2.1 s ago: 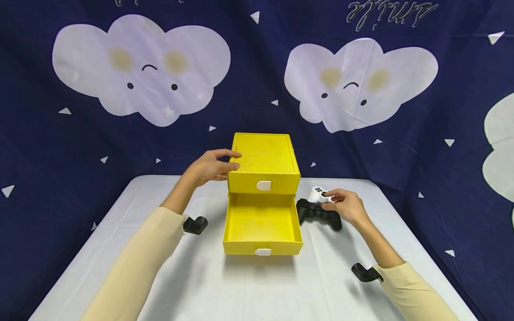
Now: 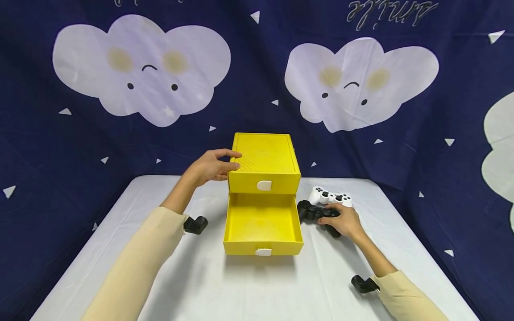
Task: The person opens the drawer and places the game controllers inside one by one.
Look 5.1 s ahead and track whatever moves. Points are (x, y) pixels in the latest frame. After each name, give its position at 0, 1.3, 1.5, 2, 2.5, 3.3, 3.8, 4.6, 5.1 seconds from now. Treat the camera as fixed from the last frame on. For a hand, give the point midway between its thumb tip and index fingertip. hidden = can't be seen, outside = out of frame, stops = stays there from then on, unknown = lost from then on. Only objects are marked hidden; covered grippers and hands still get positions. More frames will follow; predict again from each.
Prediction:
black game controller: (320, 213) (330, 198) (331, 197) (327, 200) (307, 202) (283, 206) (270, 208) (264, 212) (265, 213)
right hand: (323, 215) (337, 200) (338, 199) (332, 202) (312, 204) (290, 208) (275, 209) (269, 213) (269, 215)

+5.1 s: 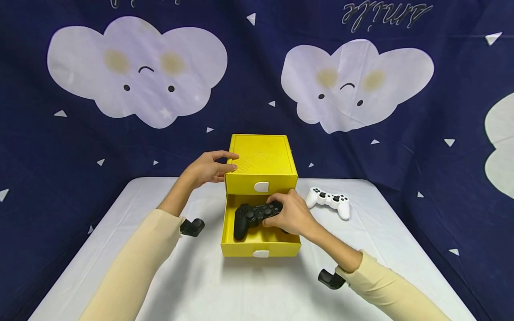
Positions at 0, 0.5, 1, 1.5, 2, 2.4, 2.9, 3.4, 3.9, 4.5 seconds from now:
right hand: (266, 216) (265, 217) (266, 219) (266, 219) (265, 219) (265, 219) (271, 214) (288, 216) (294, 228) (293, 228)

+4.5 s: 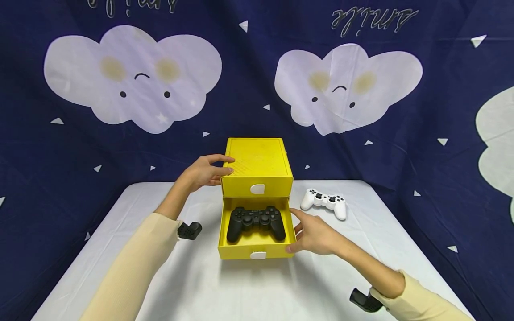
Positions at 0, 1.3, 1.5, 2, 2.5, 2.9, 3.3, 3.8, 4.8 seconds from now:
yellow drawer with white handle: (258, 251) (256, 240) (256, 235) (256, 231) (256, 224) (256, 216) (256, 212) (256, 209) (256, 205)
right hand: (288, 229) (287, 219) (287, 217) (287, 210) (286, 208) (285, 203) (284, 202) stops

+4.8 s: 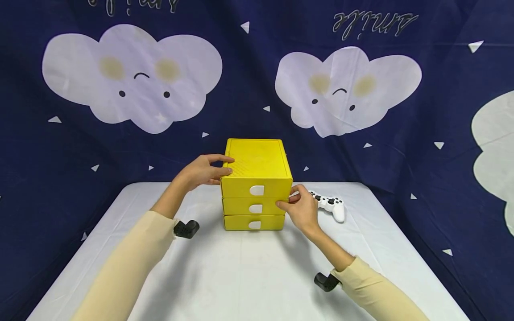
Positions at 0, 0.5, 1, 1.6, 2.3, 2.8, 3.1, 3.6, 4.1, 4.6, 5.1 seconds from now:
yellow drawer with white handle: (254, 223) (254, 223) (254, 223) (254, 223) (254, 223) (254, 223) (254, 222) (253, 225) (254, 234) (255, 248) (255, 257)
right hand: (283, 199) (284, 199) (286, 205) (270, 220) (260, 227) (259, 229) (260, 227) (259, 228) (261, 236) (263, 251) (263, 261)

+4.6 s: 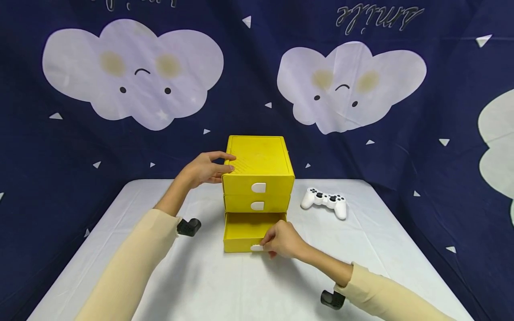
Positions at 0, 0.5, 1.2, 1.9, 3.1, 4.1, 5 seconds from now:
yellow drawer with white handle: (256, 245) (256, 255) stops
right hand: (264, 249) (264, 259) (265, 263) (269, 234) (319, 192) (335, 189) (332, 198)

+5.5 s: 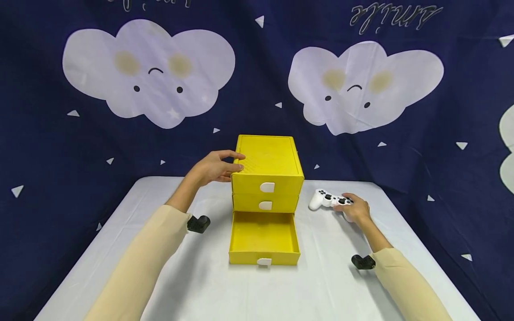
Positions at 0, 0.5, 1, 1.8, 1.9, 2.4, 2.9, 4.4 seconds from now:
white game controller: (333, 201) (333, 202) (334, 203) (337, 202) (336, 203) (330, 209) (320, 217) (275, 228)
right hand: (341, 201) (340, 204) (341, 205) (343, 204) (343, 205) (336, 210) (325, 221) (281, 230)

